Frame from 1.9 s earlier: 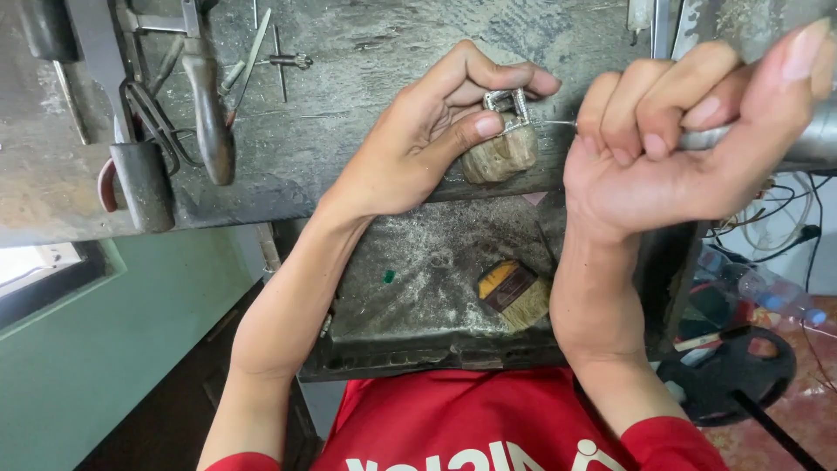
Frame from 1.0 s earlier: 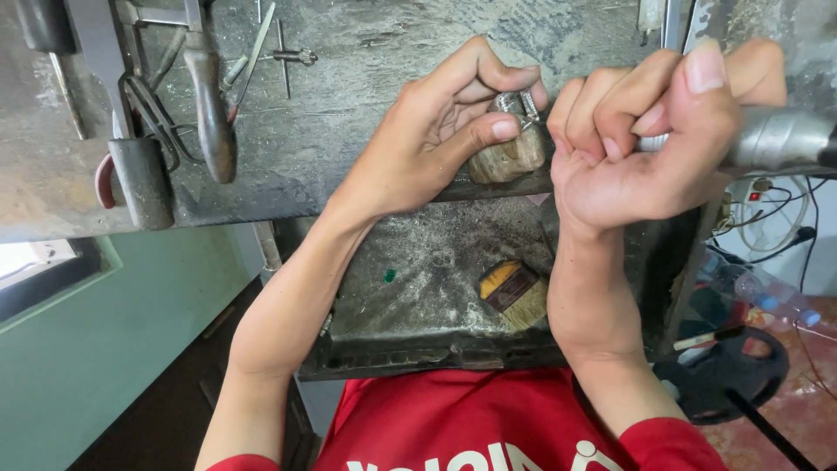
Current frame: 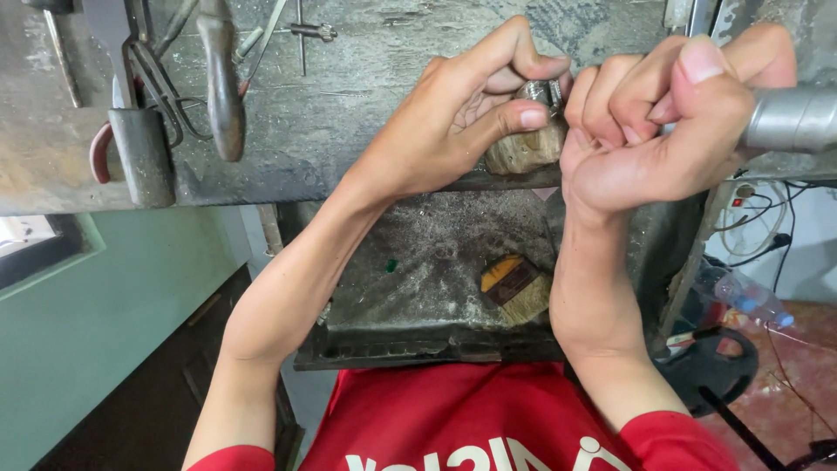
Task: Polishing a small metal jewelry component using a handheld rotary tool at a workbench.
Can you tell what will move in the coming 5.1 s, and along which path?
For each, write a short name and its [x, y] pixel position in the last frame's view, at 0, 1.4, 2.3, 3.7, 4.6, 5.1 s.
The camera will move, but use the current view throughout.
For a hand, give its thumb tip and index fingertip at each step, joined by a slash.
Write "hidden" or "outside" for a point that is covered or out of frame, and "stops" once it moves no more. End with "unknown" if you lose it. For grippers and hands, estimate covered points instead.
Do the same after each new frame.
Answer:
silver rotary tool handpiece: [756, 120] [780, 131] [765, 123] [762, 108] [771, 138] [743, 141]
left hand: [551, 116]/[524, 90] [550, 113]/[551, 87] [547, 114]/[535, 92] [551, 114]/[521, 92] [541, 109]/[546, 85] [543, 116]/[549, 82]
right hand: [693, 58]/[700, 92] [731, 61]/[728, 100] [714, 62]/[718, 87] [696, 55]/[683, 123] outside/[767, 131] [812, 76]/[732, 119]

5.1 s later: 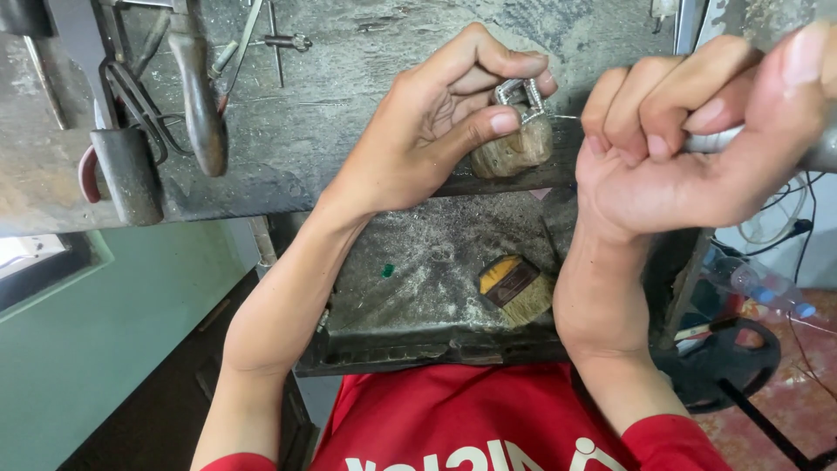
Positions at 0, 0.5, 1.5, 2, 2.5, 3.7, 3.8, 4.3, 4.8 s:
silver rotary tool handpiece: [732, 139] [748, 136] [752, 113] [751, 98] [830, 118] outside outside outside outside
left hand: [522, 118]/[525, 82] [523, 119]/[518, 93] [525, 113]/[508, 93] [523, 114]/[508, 93] [520, 118]/[517, 95] [514, 118]/[543, 69] [517, 118]/[545, 73] [518, 116]/[548, 63] [516, 108]/[547, 60]
right hand: [802, 66]/[721, 115] [738, 58]/[669, 132] [679, 51]/[679, 88] [668, 42]/[674, 83] [772, 49]/[740, 99] outside/[779, 112] outside/[818, 101] outside outside

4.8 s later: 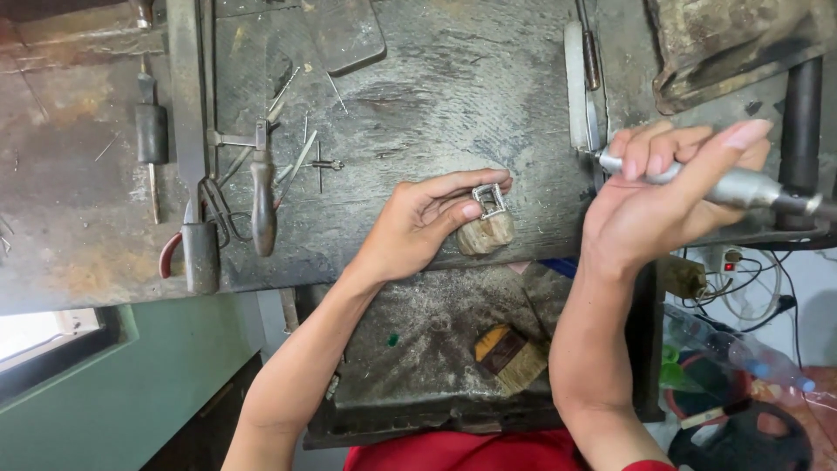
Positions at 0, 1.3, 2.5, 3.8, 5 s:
silver rotary tool handpiece: [693, 179] [629, 226] [621, 213] [610, 217] [648, 216]
left hand: [482, 207]/[501, 177] [485, 209]/[492, 194] [486, 207]/[488, 195] [487, 214]/[475, 201] [484, 208]/[492, 195]
right hand: [749, 133]/[690, 155] [610, 180]/[593, 208] [584, 172]/[581, 205] [563, 182]/[575, 203] [606, 179]/[606, 207]

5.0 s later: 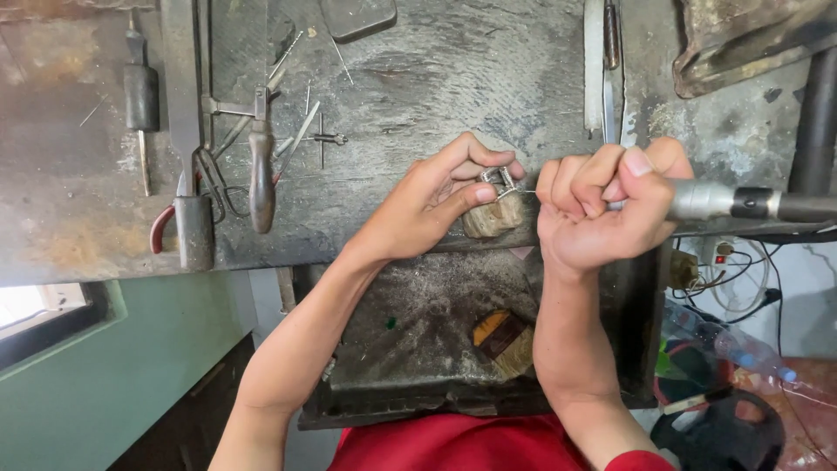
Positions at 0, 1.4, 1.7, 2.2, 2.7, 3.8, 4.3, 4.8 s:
silver rotary tool handpiece: [670, 199] [677, 203] [674, 203] [670, 200] [651, 201] [640, 187] [639, 184] [691, 202]
left hand: [497, 187]/[505, 174] [488, 192]/[503, 170] [489, 190]/[506, 167] [490, 194]/[504, 166] [496, 199]/[501, 172] [500, 197]/[489, 179] [500, 199]/[487, 179] [493, 193]/[506, 171]
right hand: [627, 159]/[625, 189] [683, 158]/[659, 190] [686, 157]/[656, 190] [655, 151]/[634, 189] [620, 151]/[616, 188] [590, 147]/[600, 183] [588, 148]/[599, 183] [656, 159]/[648, 194]

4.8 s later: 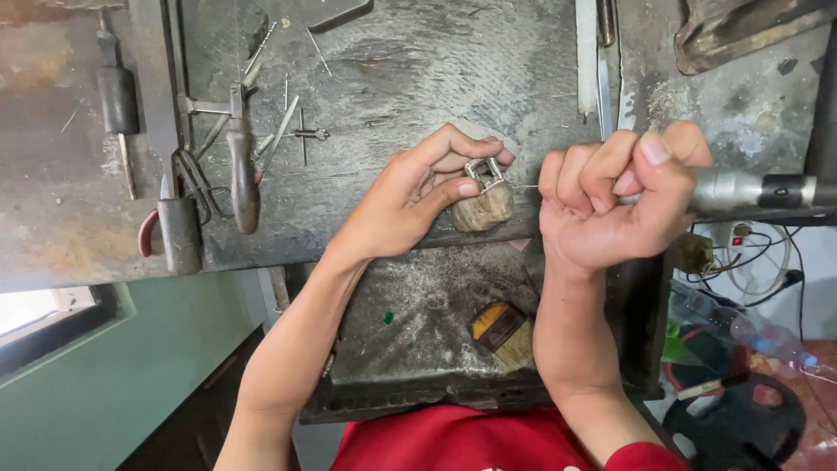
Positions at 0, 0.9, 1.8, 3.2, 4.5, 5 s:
small square silver jewelry piece: [484, 174] [486, 174] [485, 176] [478, 180] [456, 189] [454, 194]
silver rotary tool handpiece: [687, 191] [661, 186] [631, 184] [694, 199] [631, 75] [618, 73]
left hand: [479, 186]/[492, 162] [479, 191]/[492, 160] [490, 197]/[475, 171] [480, 202]/[487, 163] [496, 218]/[461, 171] [496, 218]/[450, 176]
right hand: [647, 145]/[640, 183] [612, 147]/[615, 179] [576, 146]/[591, 174] [663, 156]/[649, 187] [722, 63]/[688, 60] [689, 68]/[671, 64]

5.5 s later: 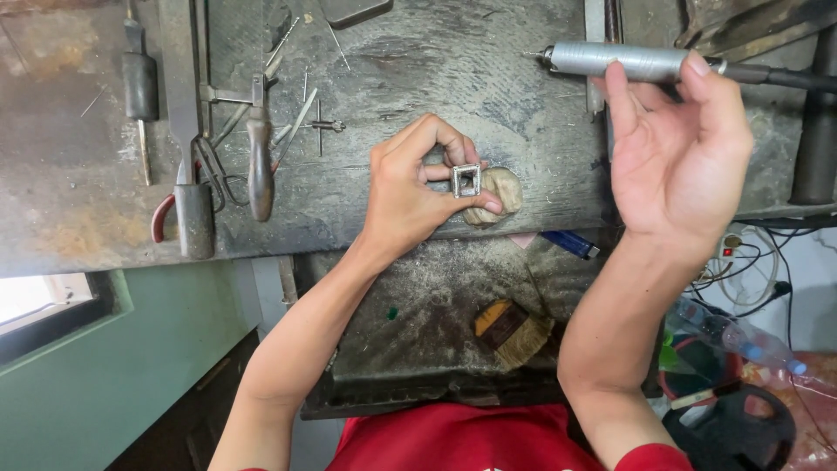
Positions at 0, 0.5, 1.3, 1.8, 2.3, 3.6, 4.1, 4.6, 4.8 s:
small square silver jewelry piece: [466, 181] [464, 182] [470, 190] [461, 286] [455, 276] [453, 278] [462, 304] [428, 235] [452, 277]
silver rotary tool handpiece: [623, 62] [602, 49] [594, 77] stops
short yellow-handled brush: [510, 331] [510, 331] [510, 331] [510, 331] [500, 324] [543, 285] [572, 255] [539, 140] [570, 162]
left hand: [508, 204]/[462, 165] [506, 207]/[462, 165] [507, 213]/[470, 173] [488, 313]/[485, 271] [477, 291]/[462, 261] [466, 291]/[465, 250] [478, 313]/[467, 293] [452, 247]/[434, 211] [474, 298]/[461, 254]
right hand: [688, 69]/[686, 80] [740, 73]/[719, 91] [738, 159]/[770, 153] [582, 260]/[592, 233] [509, 349]/[510, 289] [538, 293]/[571, 272] [600, 263]/[590, 246] [587, 137]/[535, 157] [628, 178]/[562, 179]

